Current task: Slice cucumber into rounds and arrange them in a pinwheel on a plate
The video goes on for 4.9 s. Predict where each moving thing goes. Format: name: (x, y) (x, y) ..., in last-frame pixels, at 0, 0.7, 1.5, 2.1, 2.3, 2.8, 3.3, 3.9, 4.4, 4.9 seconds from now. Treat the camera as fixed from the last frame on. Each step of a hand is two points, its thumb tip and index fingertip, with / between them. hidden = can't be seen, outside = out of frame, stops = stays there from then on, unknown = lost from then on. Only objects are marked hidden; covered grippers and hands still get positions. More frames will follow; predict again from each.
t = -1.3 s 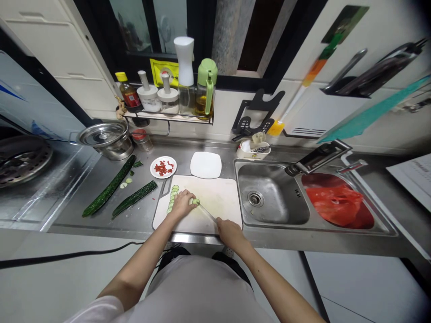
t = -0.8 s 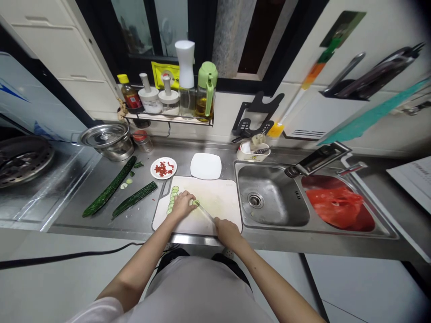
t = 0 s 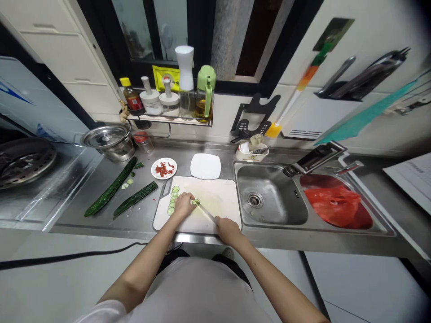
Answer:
black-handled kitchen knife: (211, 215) (209, 214) (211, 216) (212, 216) (212, 211) (230, 206) (234, 203) stops
round cucumber slice: (195, 202) (195, 202) (196, 204) (179, 209) (174, 211) (170, 215) (170, 215) hidden hidden hidden
right hand: (220, 223)/(217, 224) (217, 222)/(216, 223) (220, 224)/(218, 225) (220, 224)/(221, 224) (221, 220)/(221, 219) (232, 209)/(232, 209) (235, 207)/(241, 204) (234, 207)/(240, 205) (219, 174)/(222, 171) (216, 168)/(216, 171)

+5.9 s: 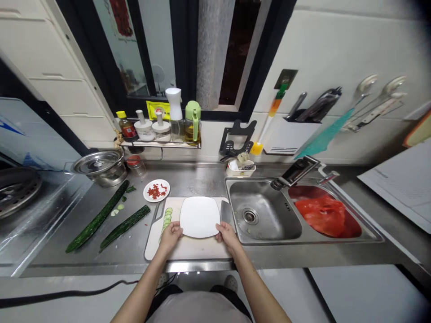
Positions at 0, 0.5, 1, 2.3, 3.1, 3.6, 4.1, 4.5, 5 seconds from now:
round cucumber slice: hidden hidden hidden (164, 237) (192, 216) (193, 210) (193, 208) (192, 208) (194, 211)
left hand: (184, 227)/(181, 224) (181, 232)/(178, 230) (178, 234)/(177, 230) (166, 235)/(161, 235) (191, 215)/(187, 213) (188, 205)/(192, 216) unknown
right hand: (215, 224)/(218, 228) (211, 228)/(215, 232) (211, 230)/(213, 234) (218, 221)/(217, 225) (196, 213)/(193, 211) (197, 208)/(194, 209) (198, 211)/(195, 212) stops

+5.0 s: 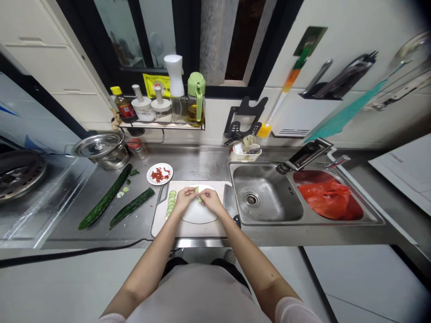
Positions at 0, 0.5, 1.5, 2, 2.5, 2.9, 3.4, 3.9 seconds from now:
left hand: (199, 192)/(196, 190) (196, 194)/(196, 189) (195, 192)/(197, 189) (196, 190)/(197, 188) (196, 190)/(197, 188) (196, 191)/(198, 188) (191, 192)/(191, 189) (169, 208)/(169, 206)
right hand: (200, 194)/(200, 196) (203, 194)/(202, 195) (201, 196)/(200, 196) (202, 195)/(200, 194) (202, 195)/(199, 193) (202, 195)/(200, 194) (203, 192)/(202, 192) (211, 201)/(208, 200)

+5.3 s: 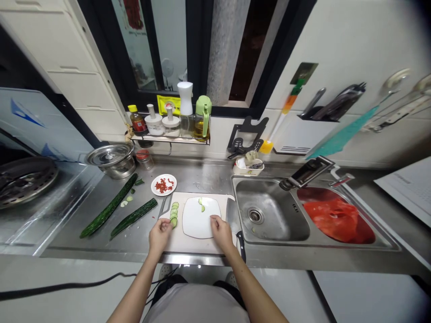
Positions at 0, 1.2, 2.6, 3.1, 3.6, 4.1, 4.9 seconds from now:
round cucumber slice: (173, 223) (194, 211) (199, 209) (200, 204) stops
left hand: (173, 222)/(170, 222) (191, 206)/(193, 205) (200, 208)/(195, 206) (197, 207)/(196, 203) (197, 206)/(197, 202) (199, 204)/(199, 203) (199, 203)/(199, 202)
right hand: (213, 220)/(210, 218) (197, 210)/(195, 211) (204, 210)/(204, 211) (207, 203)/(205, 203) stops

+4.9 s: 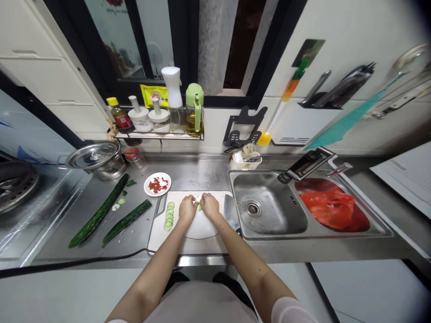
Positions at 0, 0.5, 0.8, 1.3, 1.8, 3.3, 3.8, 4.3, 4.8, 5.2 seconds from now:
round cucumber slice: (168, 227) (168, 227) (168, 227) (168, 227) hidden (175, 221) (188, 219) (191, 216) (191, 211) (193, 210)
left hand: (196, 202)/(195, 201) (195, 201)/(195, 200) (196, 202)/(195, 201) (195, 201)/(194, 201) (177, 212)/(176, 212) (174, 222)/(170, 221) (188, 219)/(183, 216) (190, 209)/(189, 209) (193, 213)/(187, 204) (195, 214)/(189, 203)
right hand: (203, 199)/(202, 200) (205, 199)/(204, 200) (206, 200)/(207, 201) (208, 199)/(208, 200) (212, 216)/(210, 217) (205, 222)/(203, 220) (192, 217)/(190, 217) (196, 215)/(193, 214) (196, 216)/(193, 216) (198, 215)/(197, 219)

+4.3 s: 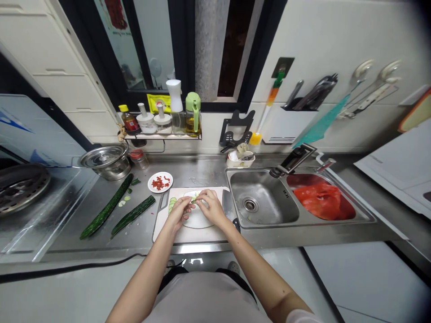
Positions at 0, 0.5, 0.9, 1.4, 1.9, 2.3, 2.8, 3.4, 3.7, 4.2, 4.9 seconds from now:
round cucumber slice: (193, 202) (193, 198) (195, 197) (196, 201) (204, 208) (208, 207) stops
left hand: (192, 196)/(191, 198) (195, 199)/(189, 194) (197, 200)/(191, 192) (197, 199)/(191, 191) (204, 205)/(202, 200) (205, 208)/(207, 203) stops
right hand: (198, 201)/(195, 201) (197, 202)/(195, 202) (199, 201)/(199, 205) (199, 201)/(199, 205) (207, 207)/(207, 210) (212, 210)/(211, 211) stops

